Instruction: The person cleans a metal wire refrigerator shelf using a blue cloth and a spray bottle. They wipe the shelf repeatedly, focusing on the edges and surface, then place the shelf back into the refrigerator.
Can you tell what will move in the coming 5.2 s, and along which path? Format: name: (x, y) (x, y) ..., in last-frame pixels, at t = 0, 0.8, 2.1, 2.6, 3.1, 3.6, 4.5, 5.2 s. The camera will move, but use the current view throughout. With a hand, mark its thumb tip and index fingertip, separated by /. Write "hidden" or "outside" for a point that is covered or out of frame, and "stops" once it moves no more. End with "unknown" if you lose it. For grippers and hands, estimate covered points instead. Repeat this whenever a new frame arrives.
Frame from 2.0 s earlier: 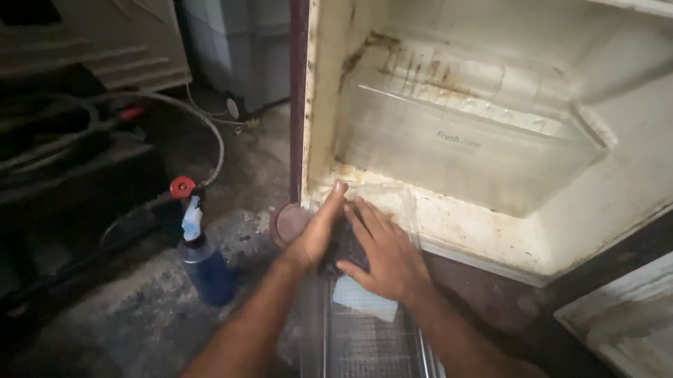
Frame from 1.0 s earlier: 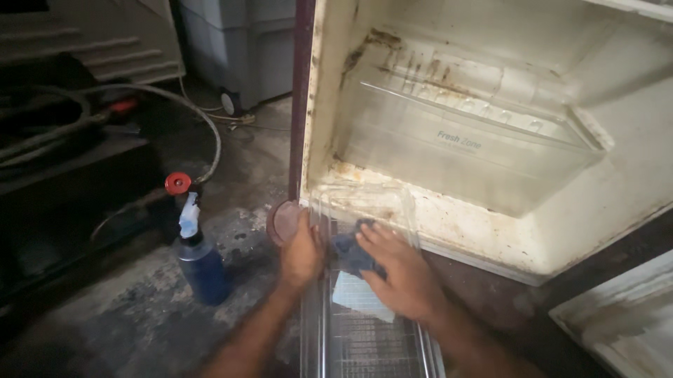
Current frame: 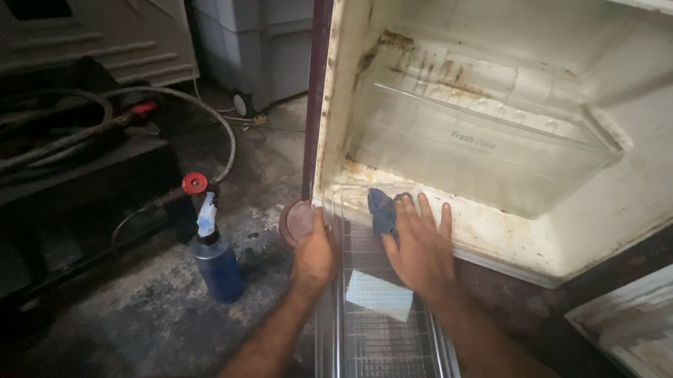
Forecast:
dark blue cloth: (385, 214) (397, 212) (377, 221) (332, 210) (331, 209) (337, 219) (340, 238) (338, 243)
left hand: (328, 230)/(317, 210) (321, 219)/(319, 223) (325, 222)/(321, 222) (331, 233)/(315, 214) (333, 232)/(322, 224) (328, 232)/(330, 225) (323, 217)/(332, 222) (325, 224)/(331, 231)
right hand: (388, 237)/(402, 201) (398, 228)/(412, 195) (384, 241)/(386, 199) (338, 229)/(338, 190) (334, 229)/(335, 194) (343, 242)/(336, 214) (335, 259)/(335, 231) (334, 274)/(330, 234)

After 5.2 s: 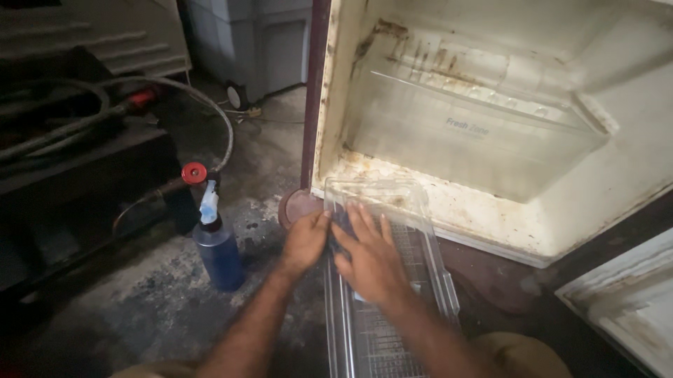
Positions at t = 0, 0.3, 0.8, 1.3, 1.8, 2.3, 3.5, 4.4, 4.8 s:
dark blue cloth: (341, 229) (343, 215) (339, 219) (401, 237) (388, 241) (403, 239) (458, 201) (418, 224) (409, 236)
left hand: (327, 212)/(332, 219) (326, 213)/(331, 218) (327, 213)/(338, 222) (328, 205)/(324, 216) (381, 255)/(375, 213) (377, 200)/(379, 203) (385, 252)/(392, 210) (408, 253)/(391, 217) (370, 208)/(367, 209)
right hand: (338, 259)/(333, 221) (337, 239)/(335, 206) (339, 243)/(333, 210) (404, 226)/(400, 218) (407, 231)/(416, 211) (413, 231)/(401, 235) (464, 201)/(471, 188) (442, 194)/(430, 192) (458, 204)/(466, 184)

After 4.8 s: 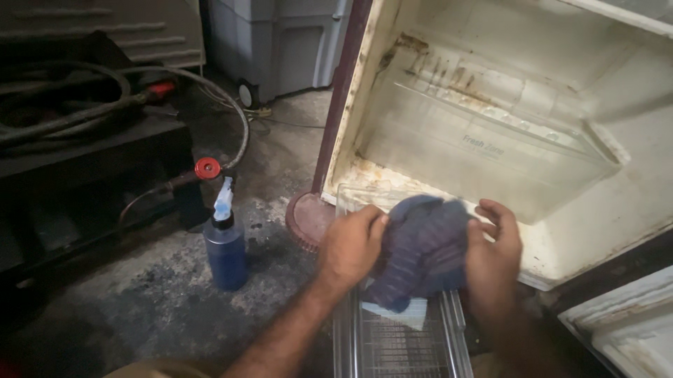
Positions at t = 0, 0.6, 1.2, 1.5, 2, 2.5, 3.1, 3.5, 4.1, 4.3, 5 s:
dark blue cloth: (423, 249) (409, 251) (410, 221) (411, 217) (414, 218) (425, 231) (422, 239) (421, 226) (415, 235) stops
left hand: (386, 218)/(382, 218) (376, 244)/(369, 213) (360, 245)/(367, 213) (361, 244)/(367, 213) (361, 243)/(368, 212) (360, 245)/(367, 209) (401, 227)/(387, 191) (398, 231)/(386, 194) (398, 231)/(395, 201) (397, 232)/(394, 201) (398, 231)/(386, 192)
right hand: (473, 220)/(482, 201) (390, 262)/(402, 226) (398, 223)/(416, 199) (401, 214)/(433, 194) (413, 218)/(433, 196) (418, 235)/(432, 212) (413, 242)/(433, 213) (411, 227)/(432, 204) (407, 240)/(407, 213) stops

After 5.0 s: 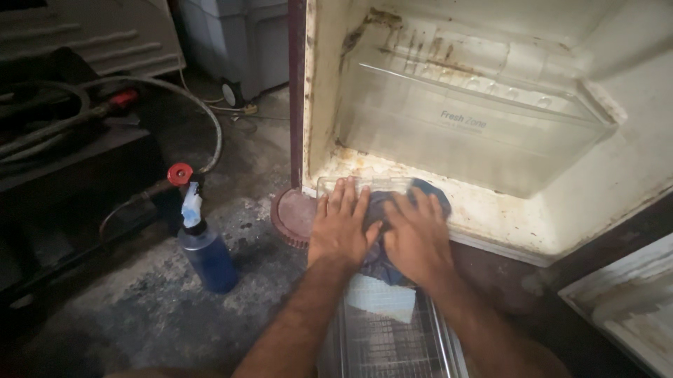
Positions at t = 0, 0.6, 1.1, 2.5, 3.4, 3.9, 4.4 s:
dark blue cloth: (394, 228) (407, 208) (399, 206) (401, 203) (411, 211) (416, 222) (417, 216)
right hand: (391, 231)/(387, 203) (386, 198)/(399, 174) (379, 180)/(383, 174) (377, 185)/(383, 178) (402, 206)/(418, 190) (402, 222)/(417, 197) (397, 214)/(414, 191)

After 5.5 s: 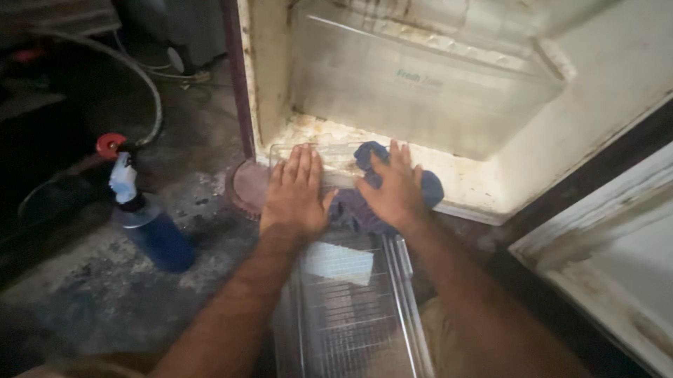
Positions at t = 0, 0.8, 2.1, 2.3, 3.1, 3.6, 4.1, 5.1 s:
clear plastic refrigerator shelf with pale label: (339, 264) (339, 265) (339, 267) (338, 267) (336, 267) (337, 274) (338, 281) (341, 268)
dark blue cloth: (379, 192) (365, 194) (357, 202) (359, 235) (354, 233) (357, 232) (335, 257) (361, 208)
left hand: (336, 190)/(314, 150) (335, 190)/(314, 150) (336, 193)/(315, 151) (335, 192)/(314, 152) (335, 193)/(314, 152) (330, 240)/(303, 190) (287, 216)/(264, 181) (372, 205)/(364, 166)
right hand: (356, 182)/(372, 153) (344, 190)/(362, 157) (344, 196)/(358, 165) (349, 228)/(366, 194) (348, 223)/(366, 192) (345, 224)/(364, 194) (313, 236)/(312, 221) (369, 198)/(386, 170)

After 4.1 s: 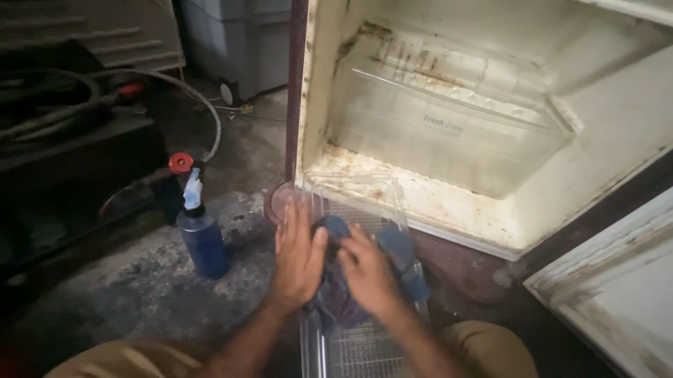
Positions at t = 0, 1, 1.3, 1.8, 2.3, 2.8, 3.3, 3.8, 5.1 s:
clear plastic refrigerator shelf with pale label: (361, 291) (362, 283) (360, 281) (358, 283) (360, 281) (361, 279) (414, 268) (403, 296) (369, 290)
dark blue cloth: (357, 271) (383, 229) (376, 224) (331, 228) (378, 297) (312, 262) (298, 241) (213, 298) hidden
left hand: (320, 229)/(302, 199) (393, 226)/(388, 192) (386, 224)/(380, 187) (357, 234)/(323, 190) (395, 335)/(386, 279) (323, 229)/(284, 215) (265, 187)/(283, 186) (277, 236)/(275, 253) (277, 362)/(251, 366)
right hand: (339, 250)/(338, 237) (392, 220)/(407, 197) (383, 222)/(410, 195) (384, 222)/(403, 200) (397, 215)/(407, 202) (413, 263)/(403, 271) (443, 202)/(449, 228) (369, 219)/(386, 238) (298, 263)/(321, 262)

